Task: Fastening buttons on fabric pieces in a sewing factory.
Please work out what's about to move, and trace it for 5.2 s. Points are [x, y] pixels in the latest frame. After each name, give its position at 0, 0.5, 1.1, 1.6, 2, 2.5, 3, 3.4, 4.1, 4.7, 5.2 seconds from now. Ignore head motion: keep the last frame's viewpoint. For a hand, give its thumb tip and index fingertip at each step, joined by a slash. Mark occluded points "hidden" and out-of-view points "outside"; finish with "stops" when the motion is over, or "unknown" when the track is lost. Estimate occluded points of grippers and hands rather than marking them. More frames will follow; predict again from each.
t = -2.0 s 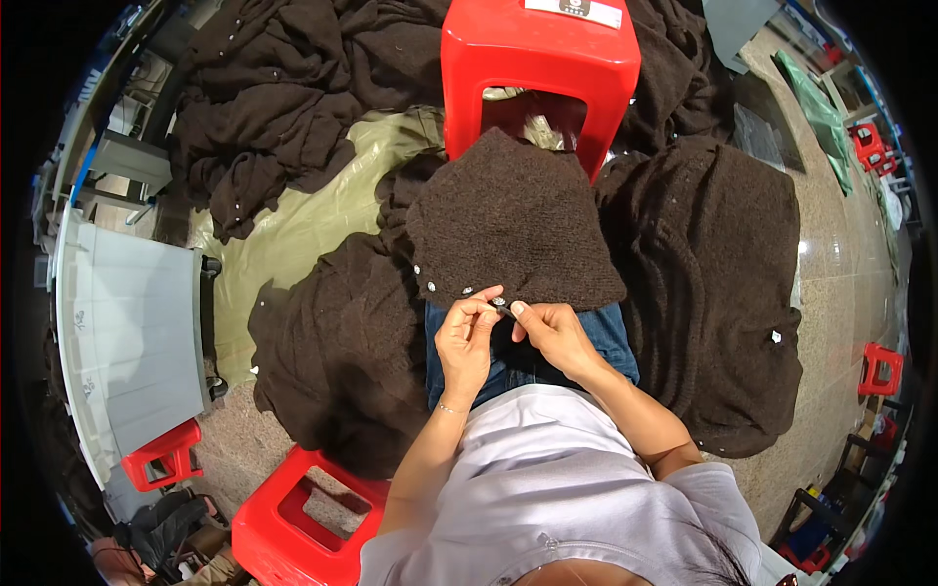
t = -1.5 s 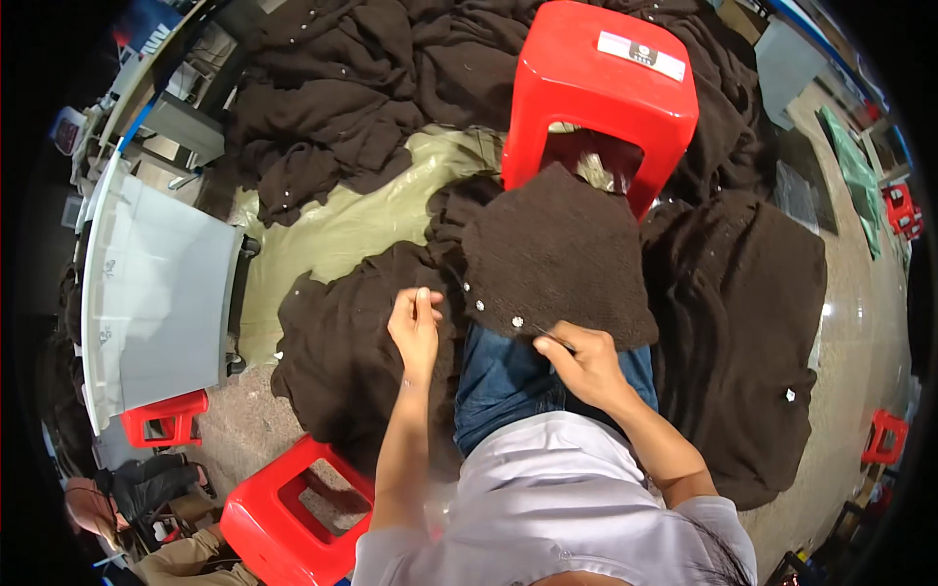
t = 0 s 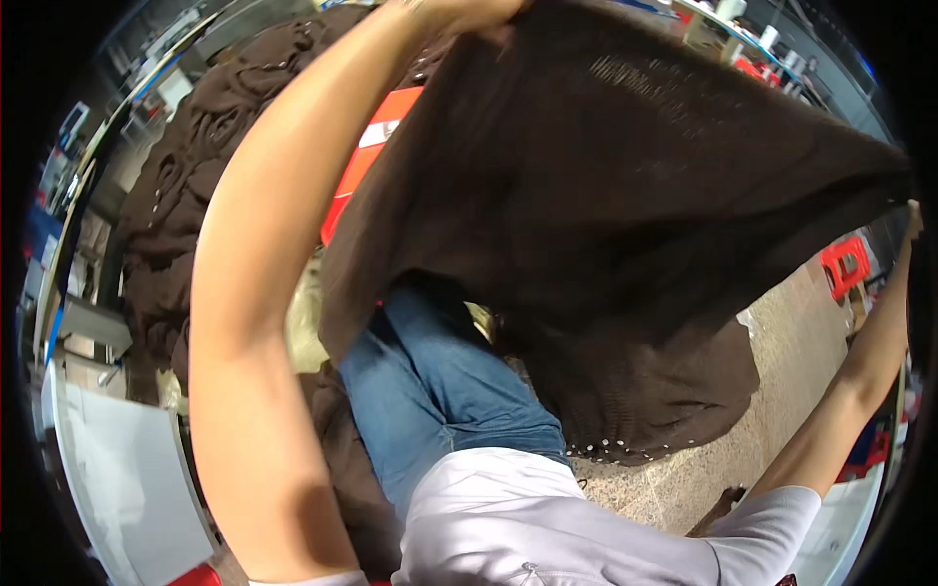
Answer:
dark brown knit cardigan: [601, 176] [781, 197] [485, 347] stops
dark brown knit cardigan: [292, 460] [292, 460] [292, 460] [292, 460] [306, 453] [325, 453] [330, 441] [292, 446] [350, 348] [341, 354] [211, 370]
small black thread snips: hidden hidden [601, 353] [412, 409] [424, 402] [390, 410] [394, 415] [321, 360] [425, 320] [448, 351] [198, 282]
left hand: outside [586, 77]/[622, 79] [420, 336]/[417, 317] [357, 467]/[342, 467] [359, 389]/[351, 381] [338, 520]/[340, 521] [321, 442]/[314, 452] [285, 368]/[274, 344] [377, 413]/[340, 407] [306, 408]/[298, 398] [110, 323]/[109, 300]

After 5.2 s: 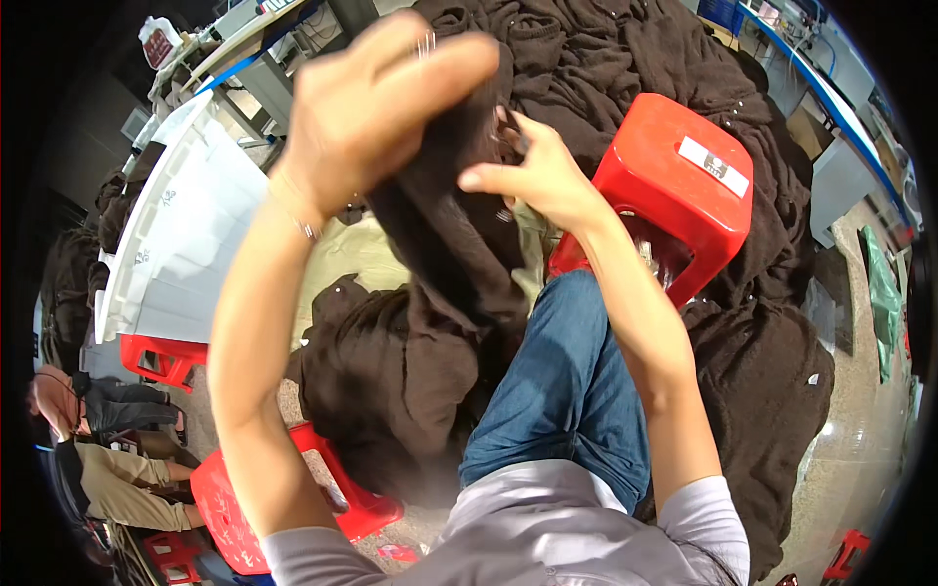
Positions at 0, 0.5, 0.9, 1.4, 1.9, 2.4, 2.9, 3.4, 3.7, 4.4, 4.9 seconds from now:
dark brown knit cardigan: [454, 234] [510, 137] [590, 333] [586, 332] [586, 332] [589, 333] [590, 334] [593, 335] [593, 335] [602, 332] [604, 334]
small black thread snips: [509, 139] [591, 276] [628, 357] [651, 420] [606, 423] [537, 396] [530, 391] [527, 398] [595, 407] [600, 403] [566, 399]
left hand: [400, 78]/[457, 52] outside [511, 385]/[520, 381] [512, 383]/[506, 371] [521, 372]/[523, 362] [518, 386]/[521, 383] [516, 388]/[518, 384] [497, 385]/[497, 385] [519, 381]/[520, 380] [566, 391]/[560, 389] [560, 398]/[556, 395]
right hand: [465, 191]/[462, 133] [722, 113]/[732, 103] [692, 408]/[690, 393] [642, 413]/[636, 406] [599, 418]/[591, 412] [552, 393]/[538, 419] [536, 390]/[537, 412] [536, 402]/[538, 425] [606, 401]/[581, 428] [615, 399]/[589, 422] [577, 397]/[567, 428]

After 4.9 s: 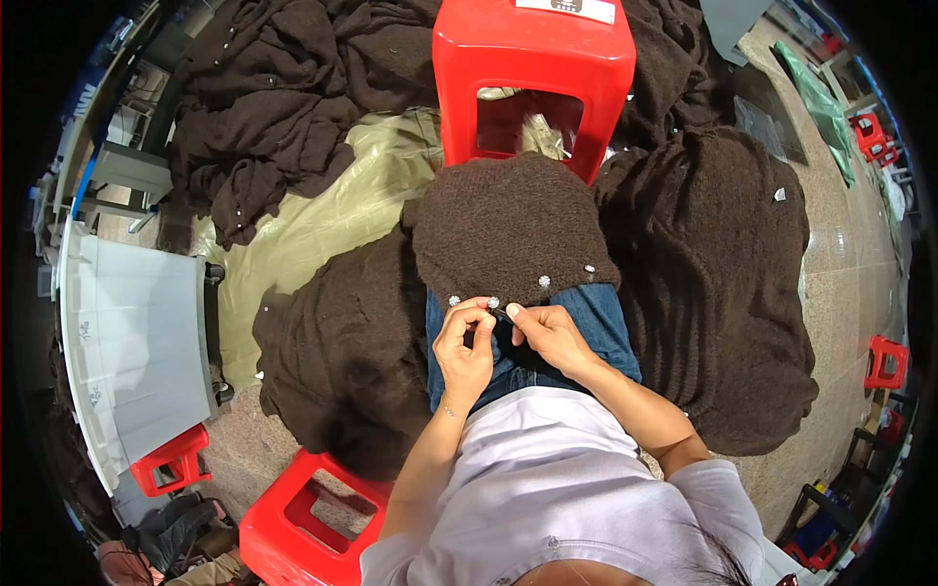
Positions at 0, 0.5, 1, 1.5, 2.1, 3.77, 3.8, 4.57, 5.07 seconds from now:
small black thread snips: [503, 314] [504, 314] [587, 299] [538, 302] [535, 301] [605, 304] [602, 299] [580, 287] hidden
left hand: [493, 316]/[487, 315] [495, 317]/[489, 322] [536, 306]/[555, 291] [522, 299]/[521, 298] [522, 303]/[520, 303] [578, 272]/[582, 266] [574, 269]/[577, 267] [551, 274]/[552, 277] [561, 282]/[563, 271]
right hand: [512, 307]/[520, 342] [517, 307]/[527, 341] [606, 286]/[579, 319] [550, 296]/[549, 334] [546, 298]/[547, 332] [624, 293]/[597, 324] [620, 290]/[595, 322] [595, 281]/[578, 317] unknown

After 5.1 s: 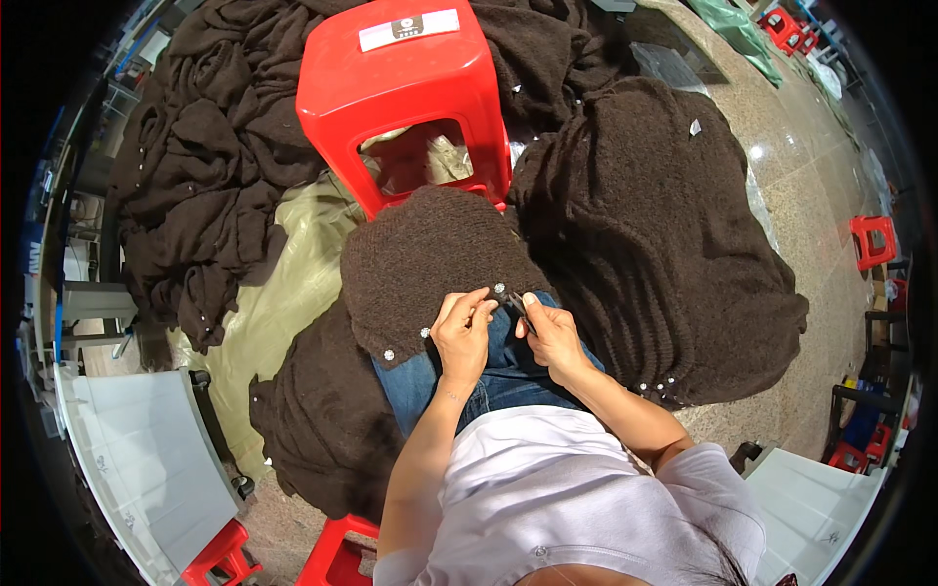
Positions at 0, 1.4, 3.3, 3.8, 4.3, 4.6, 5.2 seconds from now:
dark brown knit cardigan: [432, 261] [429, 268] hidden [610, 211] stops
dark brown knit cardigan: [322, 410] [322, 410] [322, 410] [322, 410] [322, 410] [342, 433] [332, 434]
small black thread snips: hidden [536, 304] hidden [797, 366] [453, 338] [444, 328] [404, 354]
left hand: [488, 303]/[486, 293] [341, 317]/[336, 307] unknown

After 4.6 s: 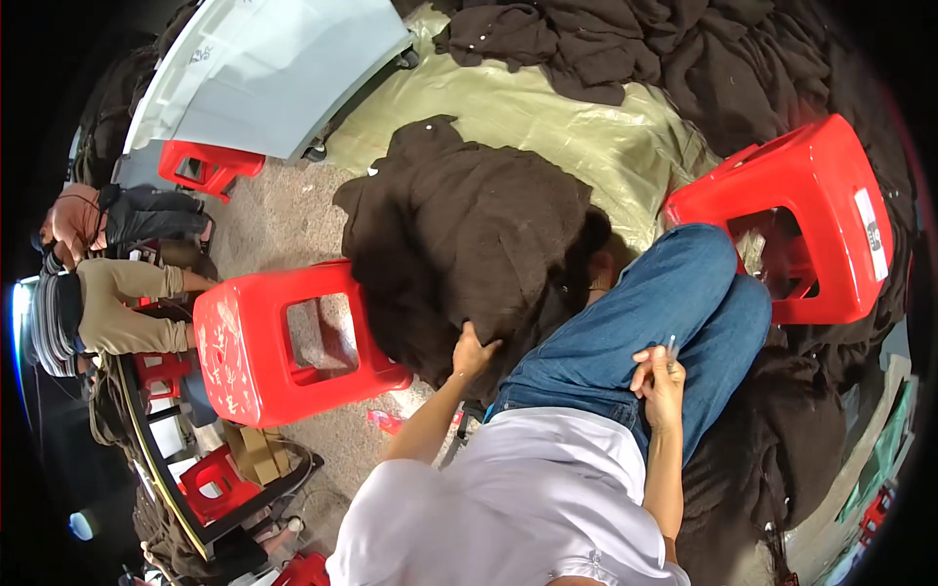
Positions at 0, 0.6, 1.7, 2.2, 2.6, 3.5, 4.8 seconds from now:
dark brown knit cardigan: [469, 249] [546, 293] [587, 266] [737, 320] [706, 328] [705, 294] [694, 311]
small black thread snips: [670, 353] [692, 364] [776, 292] [809, 448] [795, 479] [782, 444] [752, 461]
left hand: [499, 340]/[474, 327] [633, 334]/[665, 329] [633, 184]/[622, 147] [662, 311]/[673, 292] [616, 220]/[635, 208] [630, 391]/[645, 391] [597, 286]/[596, 272]
right hand: [661, 346]/[637, 358] [643, 369]/[696, 300] [728, 297]/[755, 233] [793, 433]/[799, 418] [785, 466]/[794, 450] [779, 429]/[781, 425] [744, 466]/[759, 458]

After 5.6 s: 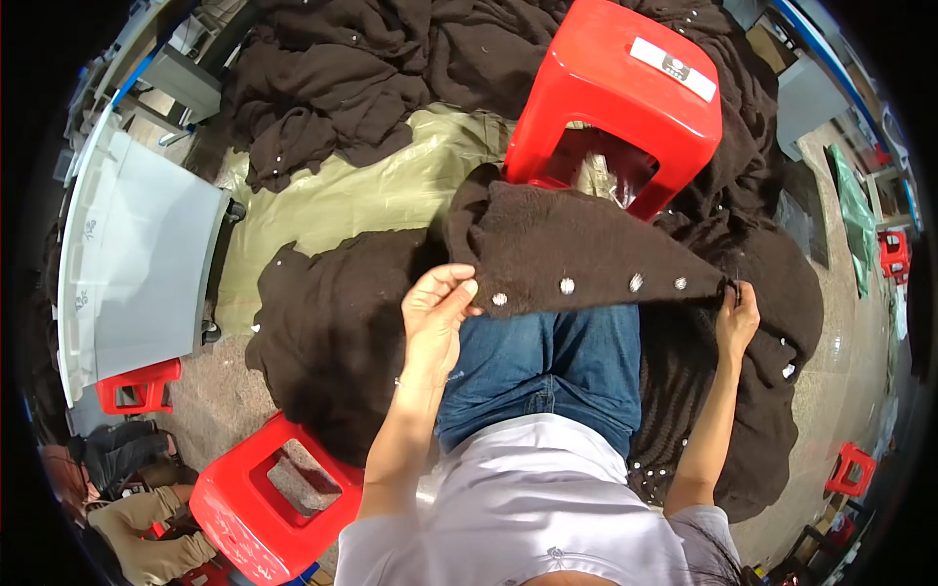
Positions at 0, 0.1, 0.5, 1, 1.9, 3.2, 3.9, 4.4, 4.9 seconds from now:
small black thread snips: [736, 293] [721, 301] [645, 340] [570, 354] [567, 348] [513, 331] [603, 358] [599, 321] [599, 324]
left hand: [473, 284]/[467, 270] [481, 288]/[477, 277] [455, 301]/[462, 305] [493, 321]/[481, 302] [450, 309]/[452, 303] [502, 328]/[499, 330] [496, 319]/[497, 315] [537, 324]/[537, 317] [559, 330]/[556, 310]
right hand: [733, 287]/[736, 283] [717, 299]/[722, 295] [640, 329]/[638, 327] [559, 349]/[563, 345] [556, 345]/[559, 342] [524, 327]/[522, 362] [589, 347]/[576, 362] [584, 315]/[591, 352] [587, 319]/[589, 356]

